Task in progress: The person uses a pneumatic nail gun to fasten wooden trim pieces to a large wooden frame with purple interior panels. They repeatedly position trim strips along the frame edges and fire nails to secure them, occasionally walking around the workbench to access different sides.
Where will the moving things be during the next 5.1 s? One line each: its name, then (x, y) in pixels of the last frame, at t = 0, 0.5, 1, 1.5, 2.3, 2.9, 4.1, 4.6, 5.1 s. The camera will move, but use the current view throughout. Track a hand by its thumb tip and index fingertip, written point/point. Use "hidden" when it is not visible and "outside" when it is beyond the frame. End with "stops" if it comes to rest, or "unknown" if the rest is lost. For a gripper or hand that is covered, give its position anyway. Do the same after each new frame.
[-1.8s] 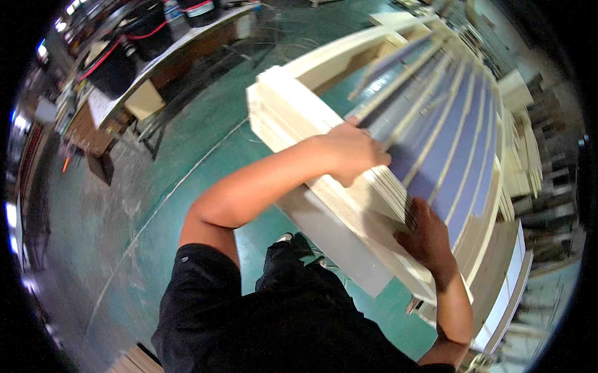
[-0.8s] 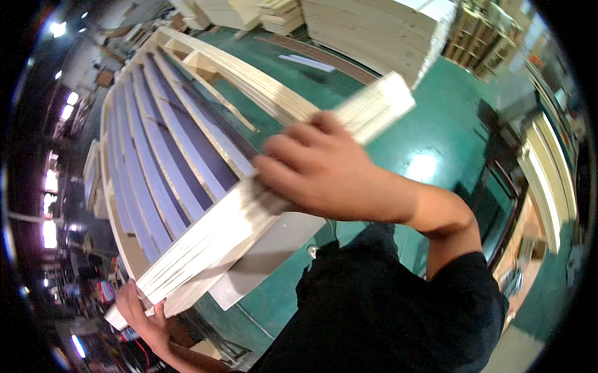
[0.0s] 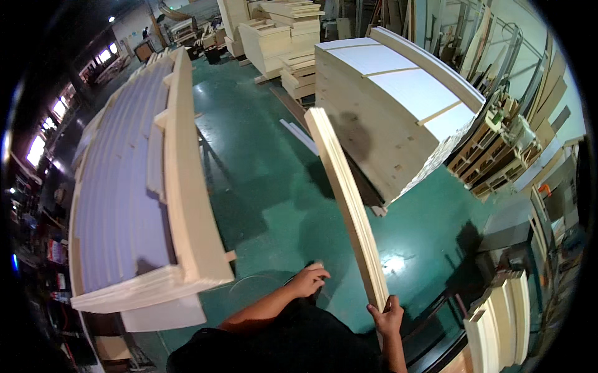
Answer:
short plywood trim strip: (353, 205) (324, 144) (263, 97) (222, 63) (158, 65) (158, 67) stops
left hand: (323, 283)/(328, 277) (324, 150)/(331, 154) (286, 96)/(282, 99) (238, 53)/(235, 57) (183, 63)/(179, 66) (183, 61)/(179, 64) (196, 49)/(199, 51) (193, 61)/(192, 65) (164, 83)/(167, 84)
right hand: (368, 308)/(385, 305) (365, 188)/(379, 183) (321, 111)/(319, 103) (275, 68)/(274, 66) (167, 61)/(166, 61) (165, 63)/(163, 61) (200, 42)/(194, 43) (201, 74)/(199, 77) (199, 72)/(199, 72)

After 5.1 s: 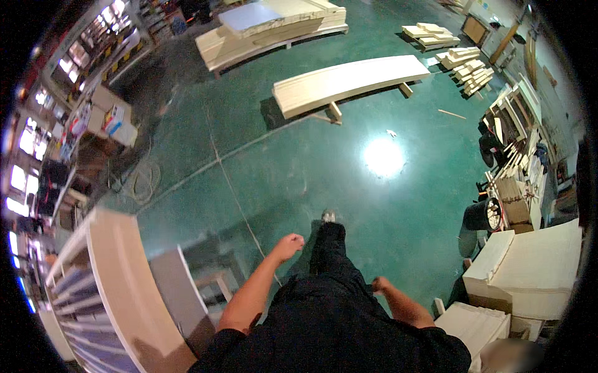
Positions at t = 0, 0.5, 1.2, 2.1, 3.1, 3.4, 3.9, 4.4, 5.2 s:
long plywood trim strip: hidden hidden (309, 70) (295, 79) (316, 48) (328, 31) (337, 27) (322, 15) (248, 47)
long plywood trim strip: hidden hidden (305, 71) (292, 78) (314, 48) (327, 30) (335, 26) (321, 15) (247, 46)
left hand: (302, 238)/(303, 241) (243, 152)/(244, 155) (267, 90)/(266, 88) (274, 94)/(274, 89) (275, 69)/(271, 78) (278, 56)/(277, 57) (298, 46)/(295, 56) (317, 36)/(315, 47) (271, 45)/(277, 52)
right hand: (373, 290)/(375, 289) (328, 142)/(330, 147) (258, 106)/(259, 108) (277, 94)/(279, 100) (280, 62)/(294, 71) (284, 47)/(298, 55) (293, 40)/(305, 46) (247, 28)/(256, 33) (196, 49)/(201, 52)

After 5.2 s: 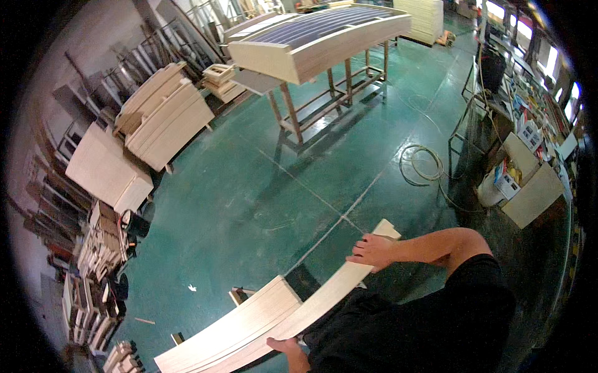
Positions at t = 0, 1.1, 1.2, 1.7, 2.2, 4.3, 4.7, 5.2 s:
long plywood trim strip: (304, 317) (182, 98) (210, 67) (358, 37) (376, 30) (360, 14) (361, 18) (367, 23)
long plywood trim strip: (306, 321) (179, 94) (208, 64) (355, 35) (373, 28) (356, 23) (355, 28) (350, 30)
left hand: (276, 332)/(270, 326) (227, 102)/(210, 101) (256, 96)/(239, 92) (338, 80)/(320, 77) (347, 50)/(335, 46) (358, 30)/(353, 26) (358, 31)/(353, 27) (364, 29)/(355, 23)
right hand: (373, 272)/(348, 258) (241, 53)/(245, 47) (262, 26)/(260, 27) (349, 43)/(346, 50) (368, 29)/(365, 35) (381, 24)/(372, 15) (379, 27)/(373, 21) (382, 25)/(375, 19)

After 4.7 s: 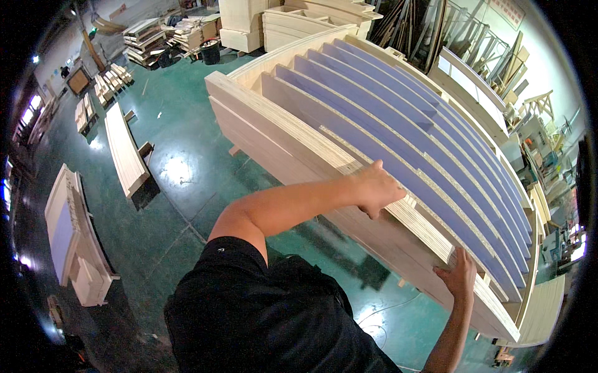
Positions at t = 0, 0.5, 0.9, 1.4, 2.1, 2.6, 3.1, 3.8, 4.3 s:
long plywood trim strip: (392, 213) (369, 236) (387, 238) (280, 189) (300, 120) (326, 78) (368, 49) (412, 102) (360, 107)
long plywood trim strip: (400, 205) (382, 334) stops
left hand: (373, 213)/(390, 198) (348, 228)/(371, 196) (181, 175)/(190, 149) (133, 134)/(139, 119) (161, 79)/(164, 73) (216, 52)/(220, 51) (284, 32)/(288, 35) (368, 55)/(366, 63) (382, 77)/(378, 83)
right hand: (438, 272)/(457, 252) (426, 284)/(448, 262) (326, 236)/(335, 204) (199, 124)/(219, 100) (210, 54)/(226, 45) (272, 29)/(280, 21) (353, 11)/(356, 3) (358, 55)/(354, 62) (335, 52)/(329, 59)

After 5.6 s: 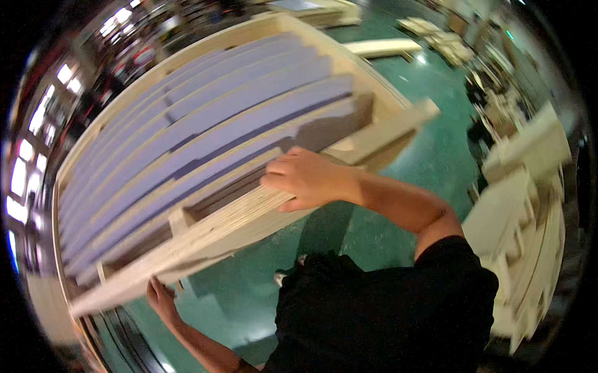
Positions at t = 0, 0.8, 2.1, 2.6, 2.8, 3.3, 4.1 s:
short plywood trim strip: (60, 236) (60, 236) (60, 236) (60, 236) (60, 238) (55, 245) (58, 219)
long plywood trim strip: (243, 213) (243, 221) (142, 235) (142, 235) (137, 270) (106, 278) (44, 265)
left hand: (151, 275)/(161, 287) (147, 286)/(131, 267) (162, 320)/(160, 316) (85, 307)/(80, 307) (78, 301)/(72, 295) (81, 301)/(72, 289) (86, 274)/(88, 271)
right hand: (289, 208)/(274, 182) (273, 226)/(263, 200) (109, 271)/(103, 263) (70, 274)/(64, 280) (74, 279)/(68, 287) (71, 282)/(70, 283) (59, 209)/(57, 200)

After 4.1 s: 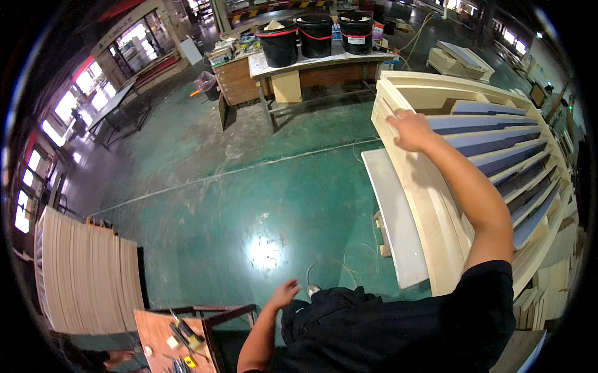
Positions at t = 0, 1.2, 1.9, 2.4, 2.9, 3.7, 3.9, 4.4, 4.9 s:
short plywood trim strip: (425, 163) (384, 50) hidden hidden hidden hidden hidden hidden hidden
yellow and black pneumatic nail gun: hidden hidden (379, 50) (379, 53) (409, 69) (495, 101) (499, 113) (524, 100) (530, 113)
left hand: (299, 290)/(296, 282) (308, 125)/(309, 125) (377, 78)/(376, 79) (374, 61)/(375, 59) (402, 75)/(403, 76) (490, 101)/(490, 103) (488, 106)/(486, 108) (519, 103)/(519, 107) (527, 115)/(526, 119)
right hand: (398, 144)/(391, 123) (357, 66)/(363, 58) (363, 141)/(361, 147) (395, 126)/(395, 129) (437, 76)/(438, 79) (489, 114)/(490, 117) (494, 119)/(494, 124) (521, 109)/(521, 112) (528, 122)/(525, 124)

